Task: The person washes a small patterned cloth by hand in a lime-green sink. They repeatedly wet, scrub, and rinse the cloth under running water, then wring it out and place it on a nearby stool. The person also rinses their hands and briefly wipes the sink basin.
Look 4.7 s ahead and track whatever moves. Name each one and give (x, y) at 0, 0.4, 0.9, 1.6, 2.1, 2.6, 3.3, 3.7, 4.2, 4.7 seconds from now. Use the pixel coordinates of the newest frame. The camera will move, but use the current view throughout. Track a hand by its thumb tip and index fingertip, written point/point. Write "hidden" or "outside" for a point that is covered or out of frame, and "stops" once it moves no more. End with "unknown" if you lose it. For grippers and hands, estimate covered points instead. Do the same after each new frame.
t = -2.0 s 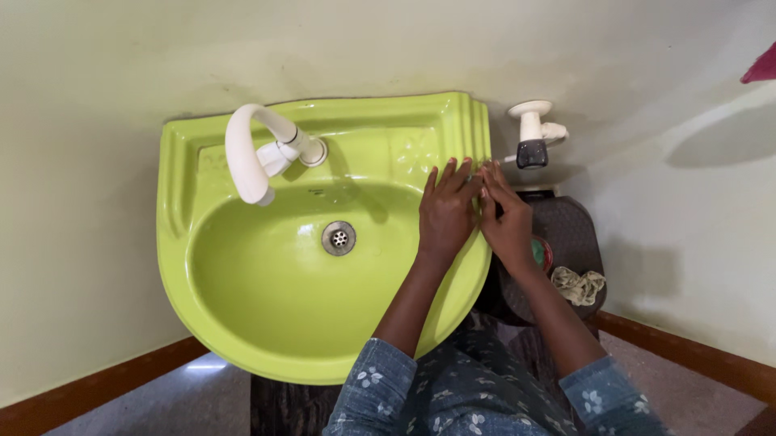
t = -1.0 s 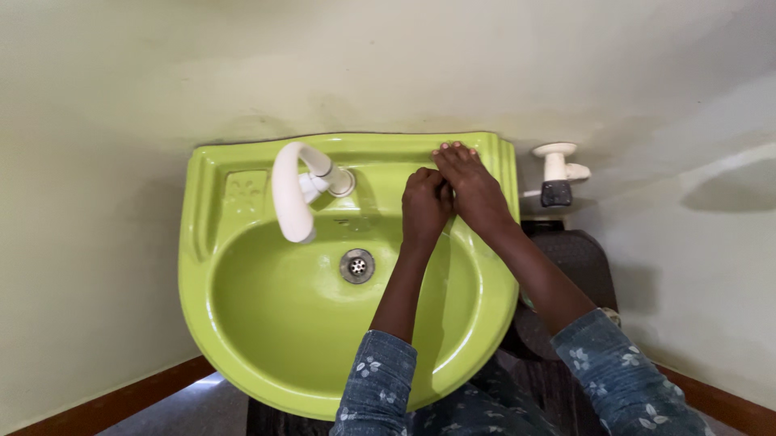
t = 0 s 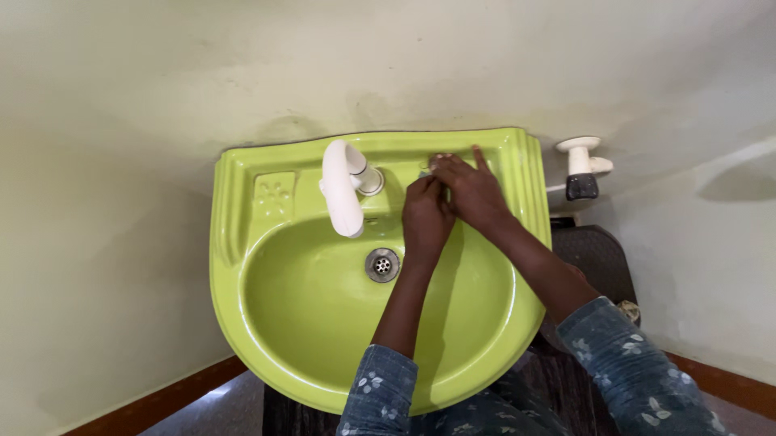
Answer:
small green-grey scrubbing cloth: (430, 168) (463, 177) (438, 194) (338, 205) (325, 190) (283, 181) (235, 174) (215, 180) (218, 176) (221, 236)
left hand: (444, 197)/(443, 180) (467, 206)/(472, 192) (442, 242)/(437, 210) (340, 239)/(338, 212) (325, 224)/(324, 195) (281, 216)/(274, 187) (235, 198)/(231, 182) (214, 205)/(213, 197) (212, 196)/(212, 180) (216, 261)/(215, 244)
right hand: (450, 192)/(433, 167) (482, 203)/(469, 178) (451, 232)/(441, 199) (366, 227)/(348, 209) (338, 241)/(332, 201) (290, 230)/(282, 190) (256, 222)/(233, 181) (256, 217)/(211, 188) (257, 219)/(208, 181) (258, 276)/(212, 244)

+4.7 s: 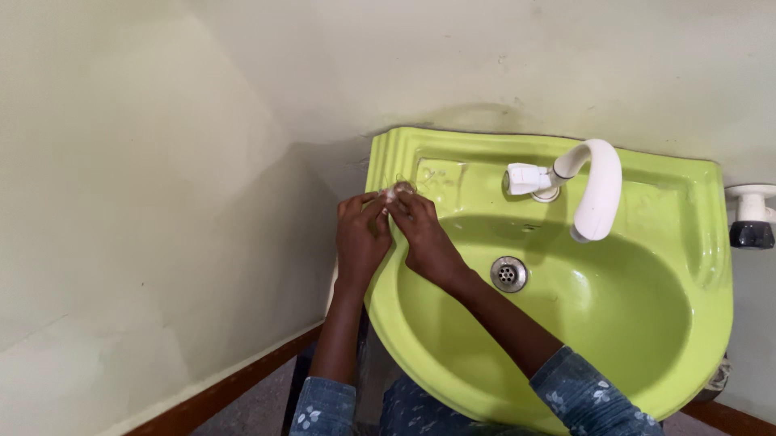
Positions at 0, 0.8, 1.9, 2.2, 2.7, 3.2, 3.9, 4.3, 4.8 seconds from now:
small green-grey scrubbing cloth: (394, 191) (395, 288) (468, 227) hidden hidden hidden (472, 338) (559, 338) (545, 283)
left hand: (381, 215)/(386, 198) (392, 302)/(394, 281) (454, 233)/(461, 233) (497, 239)/(502, 238) (503, 256)/(503, 255) (459, 257)/(459, 261) (459, 331)/(454, 319) (545, 363)/(547, 350) (543, 307)/(542, 279)
right hand: (415, 241)/(387, 197) (408, 307)/(395, 283) (479, 245)/(472, 234) (521, 256)/(514, 243) (511, 276)/(514, 256) (462, 288)/(457, 267) (488, 342)/(463, 341) (581, 367)/(568, 352) (553, 309)/(549, 288)

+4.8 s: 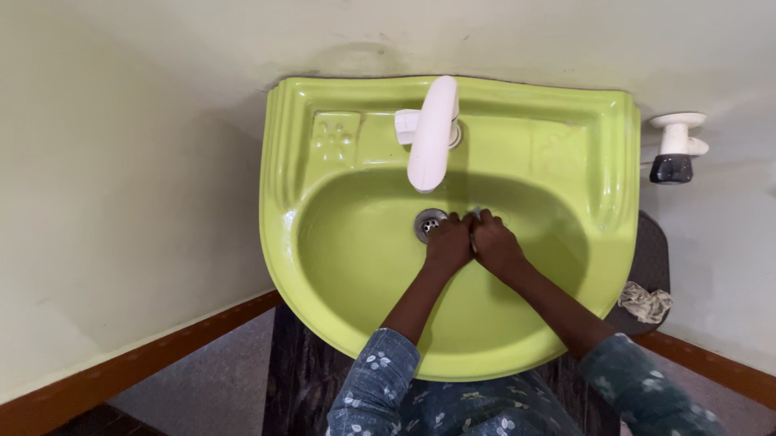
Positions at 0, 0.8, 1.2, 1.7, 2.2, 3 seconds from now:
small green-grey scrubbing cloth: (472, 223) (430, 269) (447, 236) (432, 231) (434, 220) (385, 151)
left hand: (471, 247)/(470, 219) (425, 275)/(417, 268) (440, 265)/(445, 238) (419, 246)/(421, 235) (436, 249)/(432, 224) (387, 168)/(376, 149)
right hand: (479, 247)/(474, 227) (448, 279)/(432, 274) (470, 251)/(452, 236) (451, 248)/(436, 231) (450, 236)/(435, 234) (401, 176)/(390, 159)

